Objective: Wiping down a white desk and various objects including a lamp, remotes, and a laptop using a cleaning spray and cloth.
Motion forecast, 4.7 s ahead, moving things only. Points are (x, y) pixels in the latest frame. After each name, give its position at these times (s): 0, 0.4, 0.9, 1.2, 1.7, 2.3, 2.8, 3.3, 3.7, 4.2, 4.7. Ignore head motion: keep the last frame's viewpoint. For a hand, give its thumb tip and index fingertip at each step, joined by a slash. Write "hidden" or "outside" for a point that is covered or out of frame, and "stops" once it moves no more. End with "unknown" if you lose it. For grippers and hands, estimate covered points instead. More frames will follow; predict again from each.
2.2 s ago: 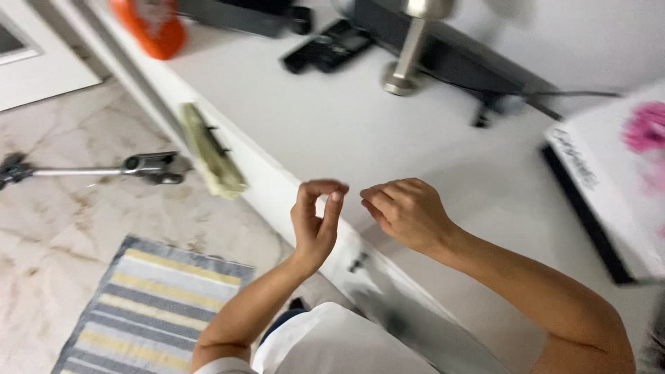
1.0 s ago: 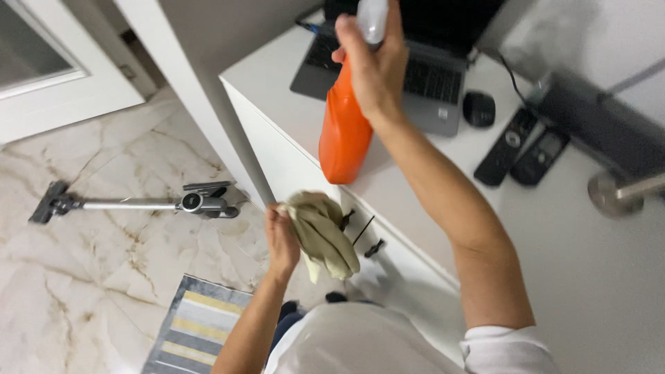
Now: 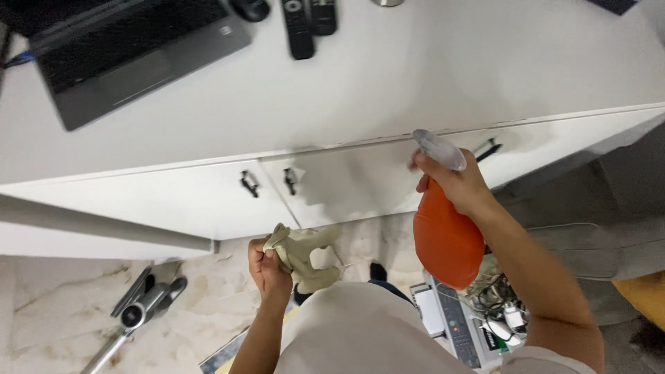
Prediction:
orange spray bottle: (447, 223) (561, 191) (655, 186) (646, 187) (582, 172) (600, 248) (610, 303) outside outside outside outside
pale green cloth: (303, 257) (370, 234) (447, 217) (440, 221) (433, 223) (452, 246) (533, 266) (612, 232) (624, 226) (628, 224) (608, 171)
left hand: (270, 247)/(276, 248) (341, 223)/(343, 223) (413, 205)/(412, 210) (412, 203)/(415, 210) (403, 207)/(405, 212) (427, 235)/(427, 236) (515, 252)/(512, 250) (591, 220)/(587, 217) (602, 213)/(596, 212) (610, 209)/(604, 207) (654, 154)/(650, 153)
right hand: (417, 158)/(420, 169) (547, 118)/(531, 123) outside/(662, 118) (662, 114)/(647, 118) (557, 108)/(551, 118) (599, 233)/(601, 224) (612, 289)/(628, 283) outside outside outside (593, 193)/(573, 190)

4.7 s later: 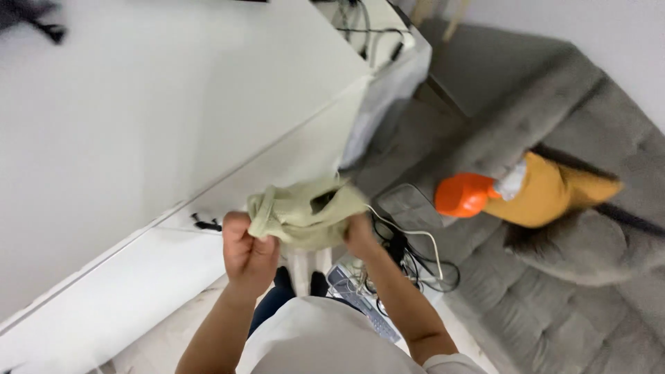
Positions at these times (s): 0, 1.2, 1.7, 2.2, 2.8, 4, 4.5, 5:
pale green cloth: (303, 213) (260, 69) (243, 84) (248, 74) (198, 56) (215, 87) (191, 93) (192, 123)
left hand: (266, 236)/(263, 235) (47, 229)/(21, 203) (46, 218)/(29, 197) (48, 210)/(33, 189) (54, 203)/(35, 184) (57, 195)/(32, 181) (49, 190)/(21, 179) (8, 216)/outside
right hand: (339, 208)/(334, 200) (189, 63)/(213, 30) (181, 75)/(189, 43) (181, 60)/(185, 29) (131, 42)/(126, 11) (152, 95)/(126, 61) (125, 112)/(93, 83) (137, 150)/(89, 125)

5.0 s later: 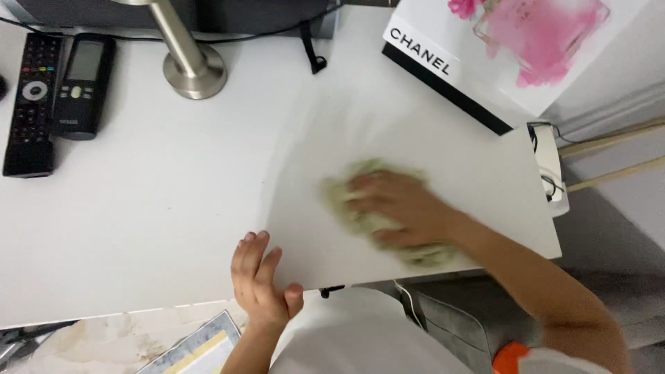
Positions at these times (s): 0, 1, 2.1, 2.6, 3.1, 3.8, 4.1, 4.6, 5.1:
pale green cloth: (390, 211) (314, 222) (463, 171) (463, 171) (463, 171) (465, 175) (441, 130) (434, 134) (411, 94)
Chanel book-style box stack: (504, 54) (504, 54) (535, 9) (507, 5) (516, 10) outside outside outside outside
left hand: (296, 285)/(275, 249) (298, 287)/(283, 256) (417, 39)/(378, 54) (437, 21)/(394, 46) (468, 18)/(396, 42) outside/(422, 3) outside outside/(414, 16) outside/(415, 23)
right hand: (367, 238)/(345, 199) (299, 255)/(271, 218) (576, 89)/(551, 88) (538, 38)/(518, 34) (536, 52)/(519, 45) (472, 183)/(467, 145) (441, 103)/(438, 83) (424, 129)/(416, 97) (381, 63)/(375, 34)

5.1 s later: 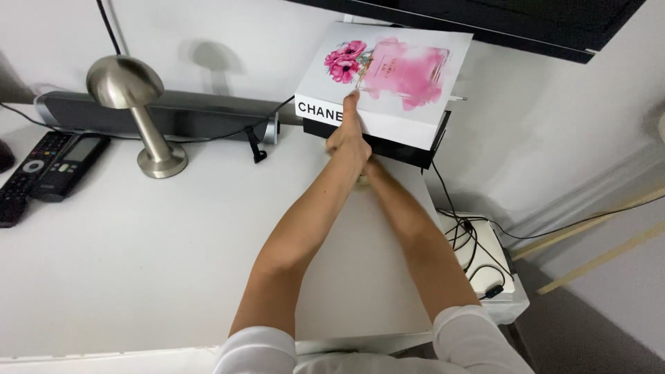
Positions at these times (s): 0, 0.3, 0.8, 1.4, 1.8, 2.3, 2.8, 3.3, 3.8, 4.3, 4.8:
pale green cloth: (362, 182) (346, 215) (438, 262) (443, 276) (412, 262) (323, 195) (314, 172) (312, 179) (310, 162) (290, 202) (286, 173)
Chanel book-style box stack: (382, 85) (383, 87) (392, 98) (392, 108) (406, 113) (396, 105) stops
dark gray soundbar: (166, 118) (166, 118) (166, 118) (166, 118) (166, 118) (166, 118) (166, 118) (166, 118) (191, 114) (182, 103) (189, 107)
black cable with strap: (249, 131) (249, 131) (249, 131) (249, 131) (249, 131) (268, 125) (256, 111) (269, 68) (292, 75) stops
left hand: (357, 92)/(343, 129) (358, 93)/(338, 138) (368, 109)/(345, 143) (368, 117)/(347, 144) (372, 120)/(358, 138) (289, 119)/(282, 88) (278, 115)/(280, 112) (290, 85)/(279, 71) (264, 131)/(271, 91) (263, 126)/(269, 85) (286, 120)/(274, 85)
right hand: (323, 158)/(318, 140) (317, 191)/(307, 167) (423, 239)/(435, 215) (433, 250)/(440, 222) (397, 254)/(395, 222) (297, 178)/(305, 152) (289, 151)/(306, 127) (294, 150)/(312, 130) (302, 140)/(308, 117) (275, 164)/(271, 144) (247, 163)/(241, 141)

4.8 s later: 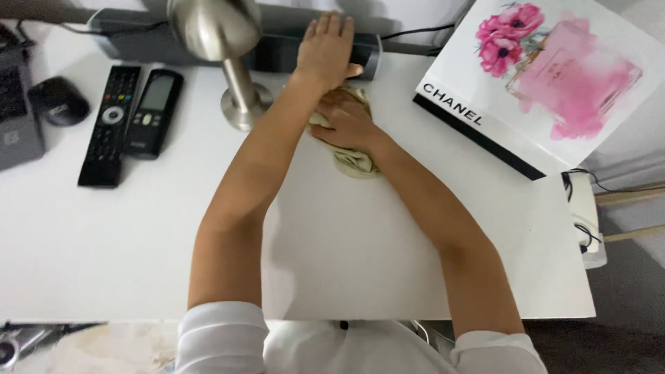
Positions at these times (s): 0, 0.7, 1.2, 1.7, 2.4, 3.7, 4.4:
pale green cloth: (348, 135) (322, 126) (303, 151) (372, 239) (159, 303) outside outside
silver mushroom lamp: (229, 57) (228, 51) (204, 206) (71, 337) outside outside (161, 369)
dark gray soundbar: (239, 47) (217, 92) stops
left hand: (356, 67)/(347, 16) (252, 64)/(216, 41) (245, 242)/(213, 219) (140, 357)/(139, 343) outside outside outside
right hand: (311, 129)/(305, 99) (287, 140)/(278, 109) (258, 169)/(244, 137) (344, 242)/(331, 211) (132, 323)/(116, 305) outside outside/(154, 356)

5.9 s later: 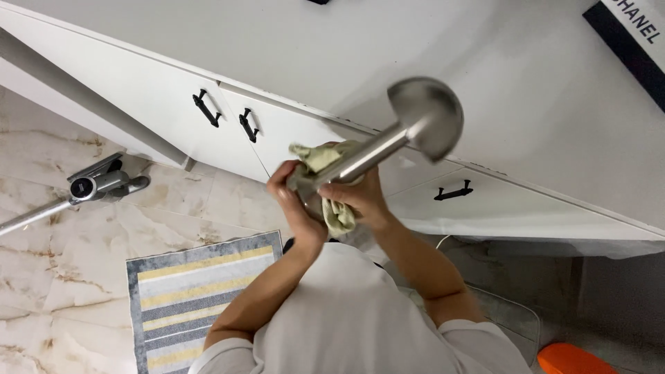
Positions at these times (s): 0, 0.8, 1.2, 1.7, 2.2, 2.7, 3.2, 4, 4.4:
pale green cloth: (328, 182) (449, 107) outside outside outside outside outside outside (560, 17)
silver mushroom lamp: (384, 143) (310, 96) outside outside outside outside outside outside outside
left hand: (282, 179)/(302, 162) (329, 126)/(337, 107) outside outside outside outside outside outside outside
right hand: (322, 199)/(326, 161) (444, 93)/(460, 76) outside outside outside outside outside outside outside

